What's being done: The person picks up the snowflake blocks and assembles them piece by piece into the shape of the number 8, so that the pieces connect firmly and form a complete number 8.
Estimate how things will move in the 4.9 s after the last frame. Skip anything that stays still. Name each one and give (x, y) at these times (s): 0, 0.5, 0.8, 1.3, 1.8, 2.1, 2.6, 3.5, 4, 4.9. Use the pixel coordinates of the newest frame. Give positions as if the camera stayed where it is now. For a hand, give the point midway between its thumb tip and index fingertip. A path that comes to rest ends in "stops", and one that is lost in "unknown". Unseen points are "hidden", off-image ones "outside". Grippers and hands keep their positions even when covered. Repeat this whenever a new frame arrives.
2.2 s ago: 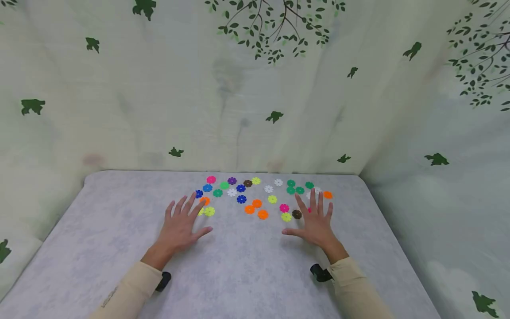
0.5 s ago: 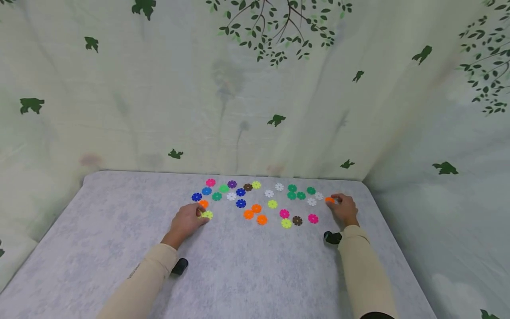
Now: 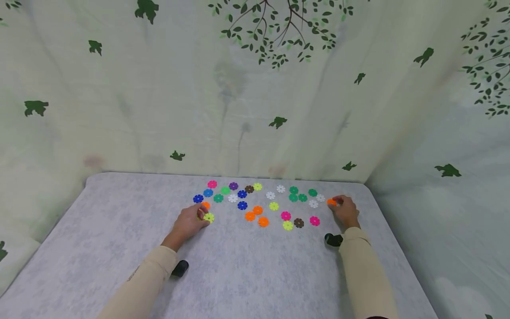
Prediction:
yellow snowflake block: (209, 218) (215, 224) (224, 231) (239, 243) (241, 243) (240, 241) stops
orange snowflake block: (331, 202) (332, 202) (331, 202) (332, 203) (331, 202) (323, 204) (302, 208) (257, 222) (249, 227) (245, 233)
left hand: (200, 218) (208, 223) (218, 229) (235, 241) (235, 241) (234, 239) (232, 236) stops
right hand: (324, 202) (324, 202) (324, 202) (324, 202) (324, 201) (318, 202) (295, 206) (251, 219) (243, 225) (239, 230)

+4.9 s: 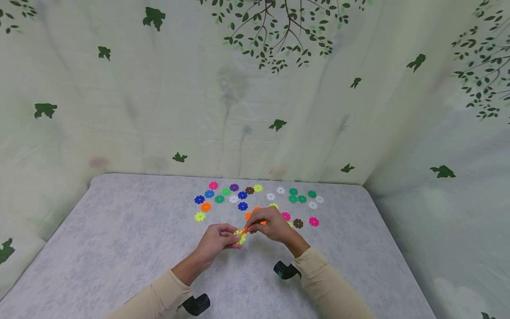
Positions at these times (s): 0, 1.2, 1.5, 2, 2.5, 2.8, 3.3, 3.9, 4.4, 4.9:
yellow snowflake block: (241, 237) (235, 252) (234, 253) (234, 252) (234, 252) (234, 252) (234, 252) (233, 252) (231, 249) (227, 235)
orange snowflake block: (245, 230) (241, 241) (241, 241) (240, 240) stops
yellow snowflake block: (287, 226) (287, 226) (287, 226) (287, 226) (286, 225) (284, 225) (250, 230) (242, 233) stops
left hand: (233, 233) (234, 243) (234, 245) (233, 243) (233, 242) (233, 243) (233, 242) (232, 241) (230, 240) (229, 235)
right hand: (240, 229) (232, 240) (258, 227) (280, 227) (280, 226) (276, 224) (244, 227) (234, 231) stops

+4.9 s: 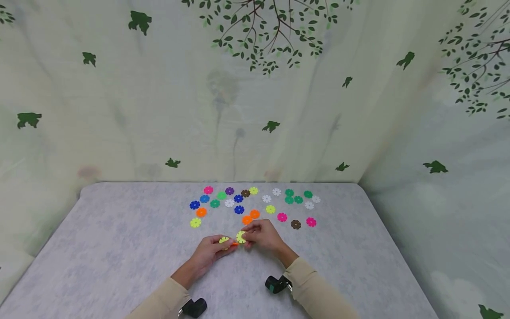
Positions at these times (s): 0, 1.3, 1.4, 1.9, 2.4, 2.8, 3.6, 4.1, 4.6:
yellow snowflake block: (224, 240) (230, 253) (231, 254) stops
right hand: (234, 234) (231, 231) (230, 231) (229, 231) (229, 233) (229, 234) (264, 218) (275, 217) (266, 218)

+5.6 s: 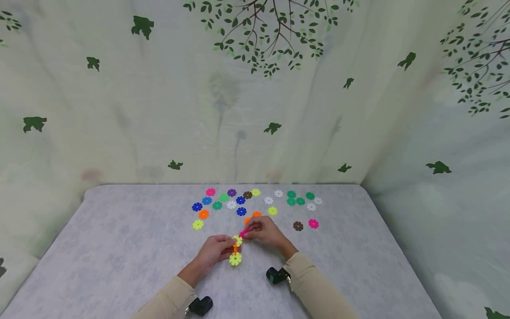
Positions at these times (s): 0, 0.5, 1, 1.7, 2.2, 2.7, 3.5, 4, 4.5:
yellow snowflake block: (237, 241) (237, 242) (238, 243) (235, 249) stops
brown snowflake block: (298, 226) (298, 226) (298, 226) (298, 226) (298, 226) (298, 224) (243, 227) (238, 230) (238, 231)
right hand: (236, 234) (235, 234) (234, 235) (236, 234) (288, 222) (290, 226) (235, 224) (230, 228) (231, 228)

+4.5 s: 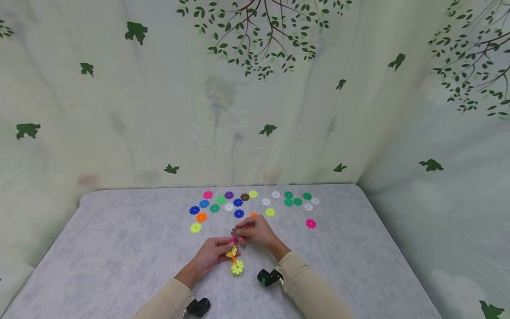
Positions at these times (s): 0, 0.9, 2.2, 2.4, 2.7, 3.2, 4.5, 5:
yellow snowflake block: (237, 267) (250, 269) (249, 271) (249, 272) (248, 272) (248, 272) (253, 274) (256, 270)
orange snowflake block: (234, 260) (244, 263) (243, 265) (243, 266) (242, 266) (242, 266) (246, 270) (248, 267)
yellow snowflake block: (232, 253) (238, 257) (237, 258) (236, 259) (236, 259) (236, 259) (239, 264) (240, 263)
pink snowflake block: (234, 241) (238, 247) (236, 247) (236, 248) (236, 248) (236, 249) (237, 254) (236, 254)
brown snowflake block: (235, 233) (237, 237) (236, 238) (236, 240) (235, 238) (234, 239) hidden (237, 248)
orange snowflake block: hidden hidden (247, 226) (246, 230) (244, 231) (242, 233) (241, 236) (237, 237)
right hand: (228, 230) (230, 234) (241, 225) (239, 228) (238, 231) (236, 233) (232, 235) (252, 228)

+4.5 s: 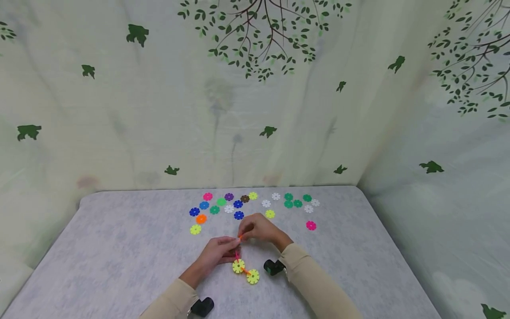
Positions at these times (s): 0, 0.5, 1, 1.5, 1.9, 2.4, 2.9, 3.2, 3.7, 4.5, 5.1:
yellow snowflake block: (253, 276) (255, 272) (256, 272) (257, 272) (256, 274) (256, 274) (253, 277) (259, 272) (267, 268) stops
orange snowflake block: (245, 272) (247, 270) (247, 269) (249, 270) (248, 271) (248, 270) (245, 273) (250, 270) (259, 271) stops
yellow snowflake block: (238, 266) (239, 265) (239, 266) (241, 266) (240, 267) (240, 267) (238, 270) (242, 267) (251, 270) stops
orange snowflake block: (241, 237) (237, 239) (237, 239) (236, 239) (236, 240) (236, 241) (236, 245) (236, 244) (238, 249) stops
orange snowflake block: hidden (259, 229) (259, 228) (244, 230) (239, 232) (238, 233) (236, 236) (235, 235) (236, 239) stops
right hand: (232, 237) (252, 230) (251, 229) (236, 225) (232, 226) (230, 229) (229, 232) (229, 232) (231, 236) (299, 220) (305, 225)

